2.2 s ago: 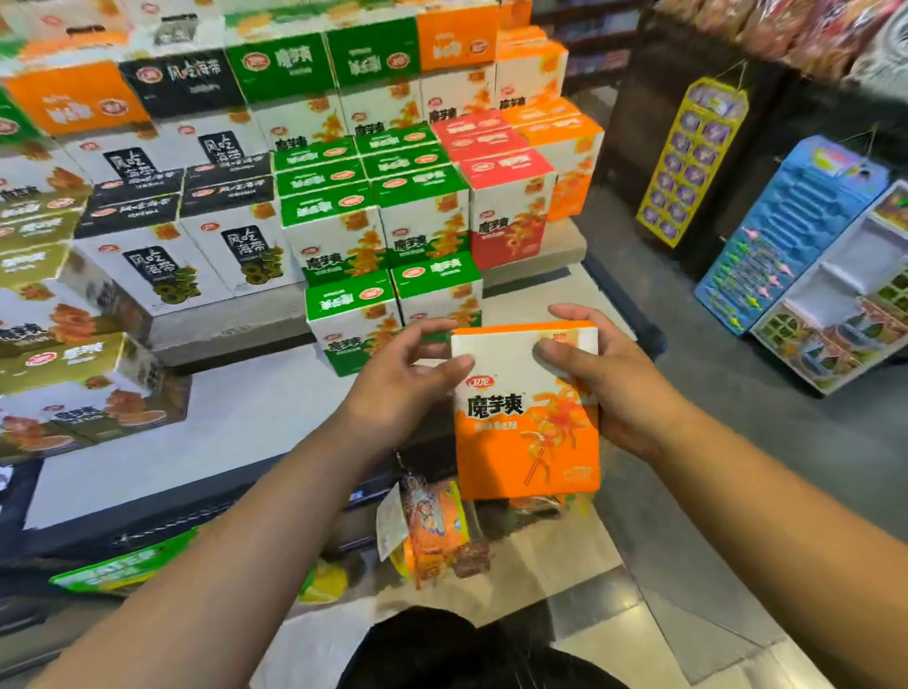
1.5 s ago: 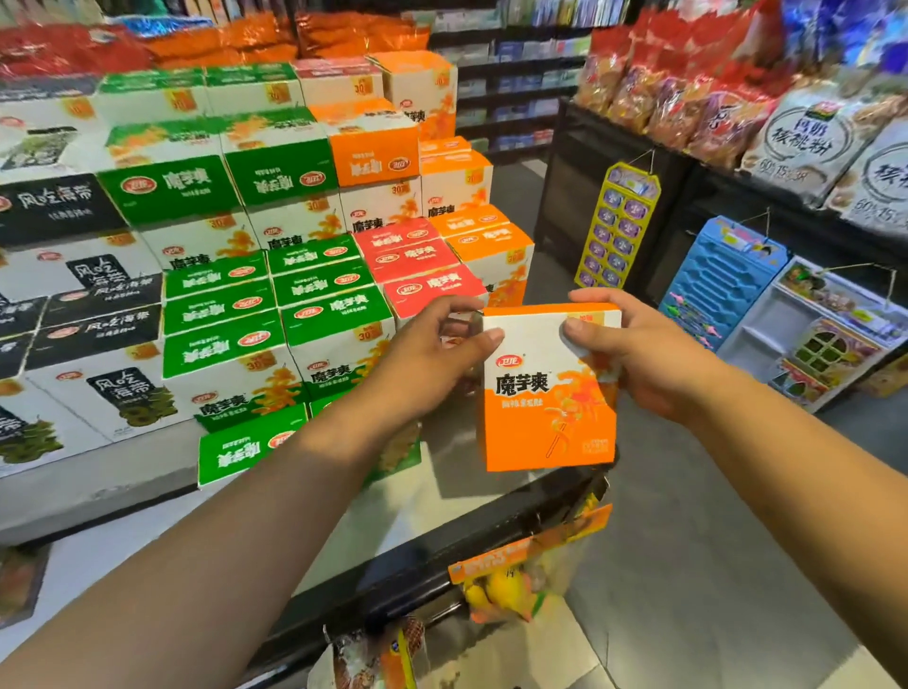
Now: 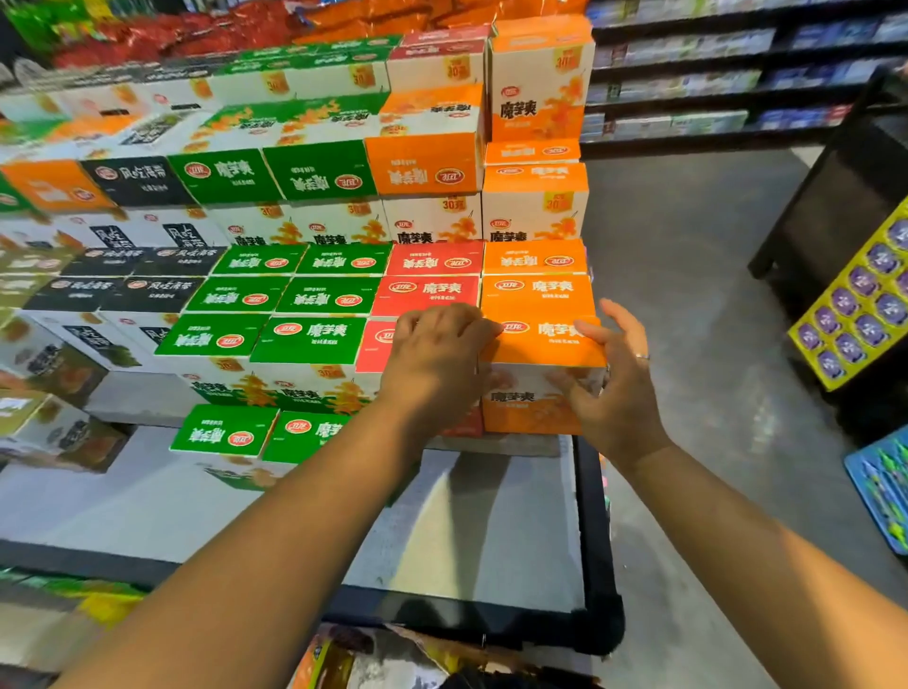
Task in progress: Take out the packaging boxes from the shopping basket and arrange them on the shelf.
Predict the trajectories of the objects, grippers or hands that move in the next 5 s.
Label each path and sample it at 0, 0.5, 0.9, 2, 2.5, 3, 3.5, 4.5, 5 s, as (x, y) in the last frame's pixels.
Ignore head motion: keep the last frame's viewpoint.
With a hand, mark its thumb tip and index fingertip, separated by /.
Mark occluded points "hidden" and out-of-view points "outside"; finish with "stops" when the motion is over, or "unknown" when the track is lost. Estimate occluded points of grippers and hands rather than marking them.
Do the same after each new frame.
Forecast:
left hand: (510, 368)/(498, 316) (501, 387)/(482, 333) (497, 396)/(484, 322) outside outside outside outside outside outside
right hand: (543, 369)/(573, 318) (527, 379)/(579, 319) (542, 388)/(579, 316) outside outside outside outside outside outside

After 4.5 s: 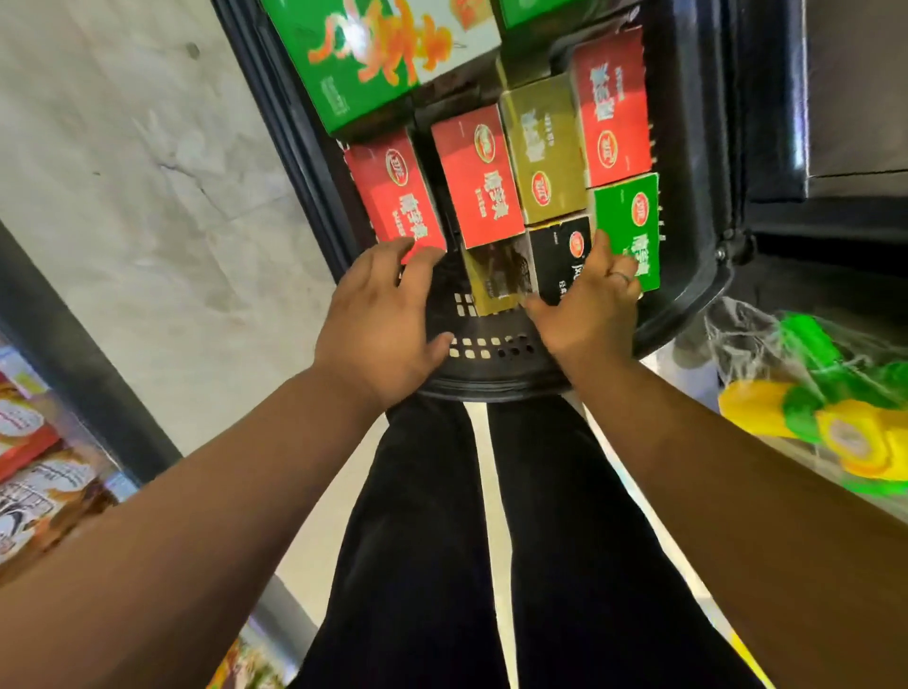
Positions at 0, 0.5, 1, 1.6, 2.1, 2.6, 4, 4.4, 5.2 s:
black and white seaweed snack box: (559, 259) (552, 262) (545, 297) (496, 305) (491, 286) (466, 248) hidden hidden hidden
green and white snack box: (629, 230) (629, 230) (629, 230) (621, 225) (616, 224) (689, 264) hidden hidden hidden
left hand: (446, 329)/(427, 238) (464, 304)/(440, 221) (515, 294)/(493, 208) (469, 261)/(456, 257) (459, 243)/(442, 238) (419, 181)/(397, 183) unknown
right hand: (529, 287)/(604, 232) (524, 286)/(591, 250) (562, 321)/(606, 242) (601, 238)/(633, 222) (582, 247)/(660, 209) (705, 314)/(819, 241) unknown

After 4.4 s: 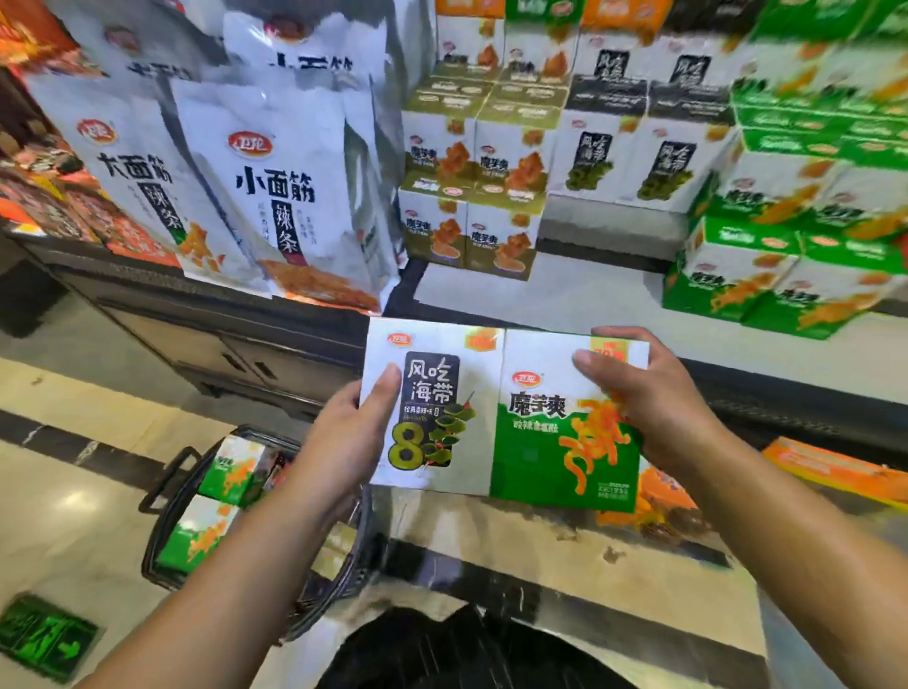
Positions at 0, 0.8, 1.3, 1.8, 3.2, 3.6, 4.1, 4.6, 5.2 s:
black and white seaweed snack box: (433, 406) (554, 284) (597, 277) (614, 284) (618, 217) (613, 172) (599, 161) (594, 163) (593, 166)
green and white snack box: (569, 420) (681, 318) (731, 302) (725, 296) (730, 307) stops
left hand: (391, 363)/(408, 390) (535, 231)/(544, 263) (591, 222)/(586, 249) (606, 237)/(609, 264) (608, 164)/(599, 183) (603, 147)/(586, 105) (586, 132)/(576, 102) (582, 132)/(574, 107) (590, 163)/(578, 95)
right hand: (564, 361)/(588, 331) (708, 277)/(739, 254) (744, 295)/(768, 253) (743, 298)/(757, 261) (650, 193)/(685, 169) (633, 176)/(663, 128) (609, 170)/(645, 124) (608, 171)/(642, 130) (629, 174)/(657, 112)

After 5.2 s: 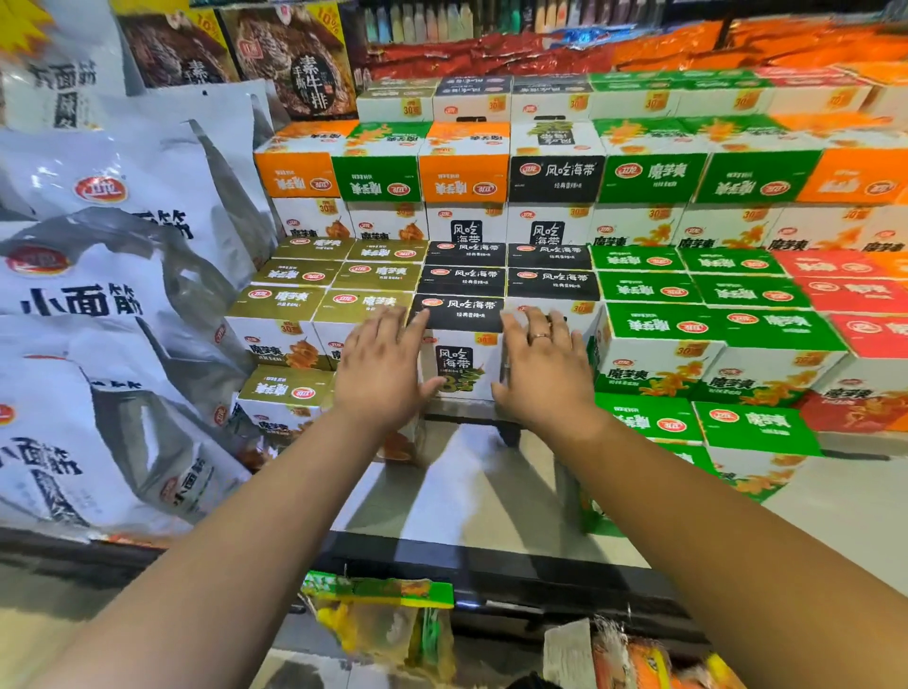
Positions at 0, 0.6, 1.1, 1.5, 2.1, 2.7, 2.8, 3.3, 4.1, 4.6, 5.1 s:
left hand: (444, 367)/(416, 295) (389, 590)/(324, 518) outside outside outside outside outside outside outside outside outside
right hand: (492, 373)/(508, 302) (454, 558)/(429, 471) outside outside outside outside outside outside outside outside outside

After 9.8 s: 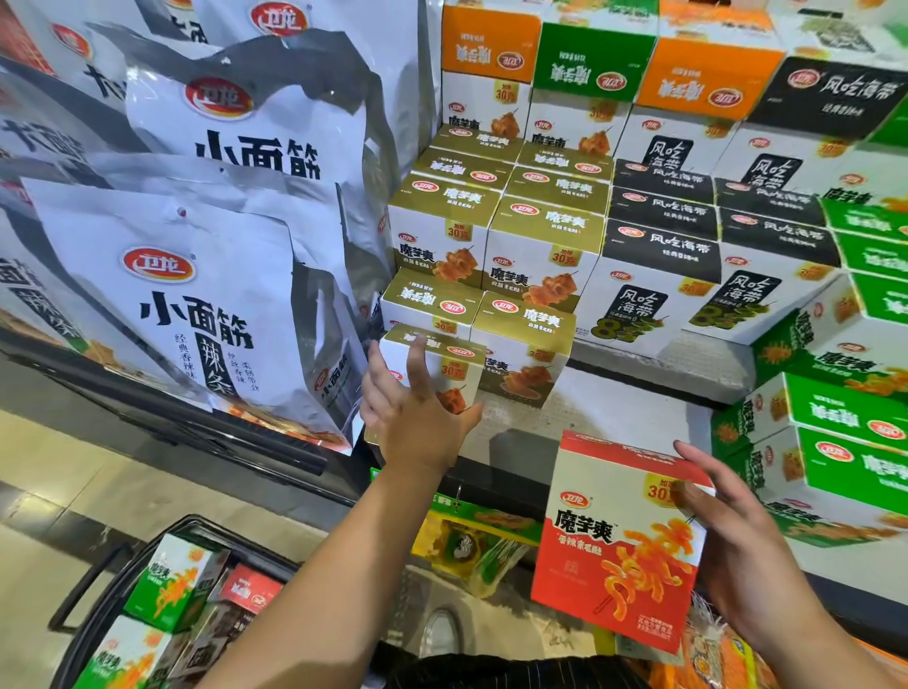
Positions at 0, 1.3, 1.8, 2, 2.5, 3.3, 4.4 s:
olive-gold and white snack box: (430, 375) (411, 358) (412, 355) (403, 357) stops
red and white snack box: (621, 540) (605, 519) (588, 502) (600, 500) (788, 604) outside outside
left hand: (485, 401)/(417, 343) (460, 386)/(416, 338) (468, 385)/(416, 337) (513, 402)/(504, 365) (771, 506)/(779, 454) outside outside
right hand: (683, 489)/(669, 441) (651, 475)/(654, 426) (667, 479)/(642, 419) (682, 479)/(661, 423) (881, 587)/(877, 532) outside outside

